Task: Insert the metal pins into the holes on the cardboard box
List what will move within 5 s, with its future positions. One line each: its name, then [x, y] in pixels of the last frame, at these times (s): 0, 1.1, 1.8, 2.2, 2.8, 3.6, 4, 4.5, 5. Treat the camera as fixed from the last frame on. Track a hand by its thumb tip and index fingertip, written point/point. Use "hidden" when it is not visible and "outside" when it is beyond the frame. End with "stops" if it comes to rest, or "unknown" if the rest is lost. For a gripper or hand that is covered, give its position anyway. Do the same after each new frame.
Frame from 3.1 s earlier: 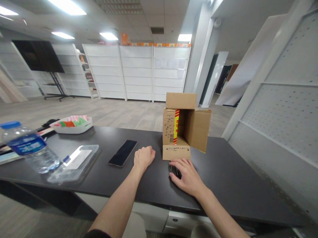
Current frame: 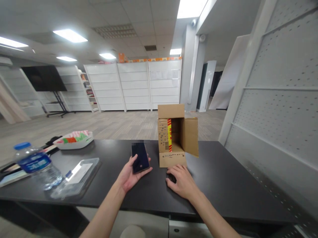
black smartphone: [140, 157] [145, 160] stops
left hand: [139, 157]/[141, 153] [147, 166]/[143, 155] [142, 162]/[144, 156] [146, 166]/[144, 156] [142, 165]/[144, 155] [143, 165]/[143, 154] [143, 165]/[144, 154] stops
right hand: [168, 179]/[167, 175] [171, 170]/[168, 170] [174, 155]/[172, 155] [177, 156]/[174, 155] [176, 157]/[174, 156] [174, 157]/[171, 156] [174, 156]/[172, 155] [171, 156]/[169, 156] [172, 157]/[171, 158]

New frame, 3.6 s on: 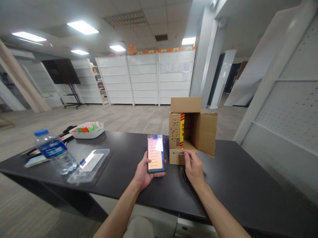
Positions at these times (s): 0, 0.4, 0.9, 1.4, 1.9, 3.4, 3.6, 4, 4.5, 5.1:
black smartphone: [156, 154] [156, 154] [155, 154] [155, 155] [155, 157] [134, 165] [133, 165] [130, 165] stops
left hand: [153, 160]/[153, 148] [153, 160]/[154, 149] [153, 160]/[153, 149] [153, 158]/[153, 150] [153, 158]/[152, 151] [132, 151]/[135, 158] unknown

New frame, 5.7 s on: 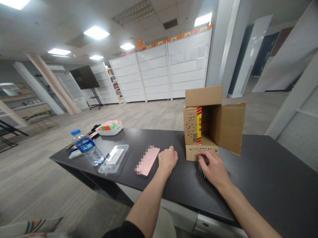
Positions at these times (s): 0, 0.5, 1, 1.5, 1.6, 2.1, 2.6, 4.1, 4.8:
left hand: [174, 151]/[174, 153] [173, 152]/[172, 154] [173, 152]/[172, 154] [173, 151]/[172, 154] [172, 151]/[170, 153] [155, 160]/[145, 157] [151, 158]/[142, 156] [174, 150]/[173, 150] [173, 150]/[172, 150]
right hand: [201, 157]/[199, 157] [199, 170]/[196, 162] [200, 173]/[196, 165] stops

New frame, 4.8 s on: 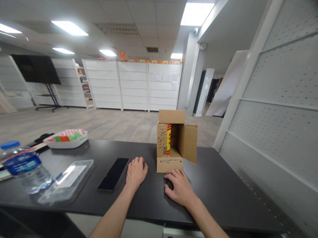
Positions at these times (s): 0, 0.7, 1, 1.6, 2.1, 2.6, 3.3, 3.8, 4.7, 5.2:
thin metal pin: hidden hidden hidden [168, 171] [168, 162] stops
left hand: [145, 164]/[144, 164] [146, 164]/[144, 164] [146, 164]/[144, 164] [146, 164]/[145, 163] [144, 164]/[147, 161] [144, 164]/[146, 160] [140, 154]/[138, 154] unknown
right hand: [168, 185]/[165, 180] [166, 181]/[165, 179] [168, 177]/[167, 178] [170, 172]/[166, 173] [171, 163]/[167, 163] [171, 164]/[167, 163] [173, 163]/[169, 162] stops

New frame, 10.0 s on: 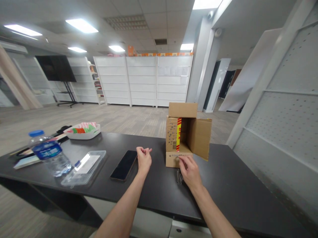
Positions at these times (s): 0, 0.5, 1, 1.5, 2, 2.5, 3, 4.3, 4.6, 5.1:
right hand: [181, 161]/[178, 158] [181, 160]/[178, 158] [181, 161]/[177, 158] [181, 161]/[178, 158] [182, 161]/[178, 159] [181, 164]/[178, 162] [181, 172]/[177, 170] [178, 177]/[175, 172] stops

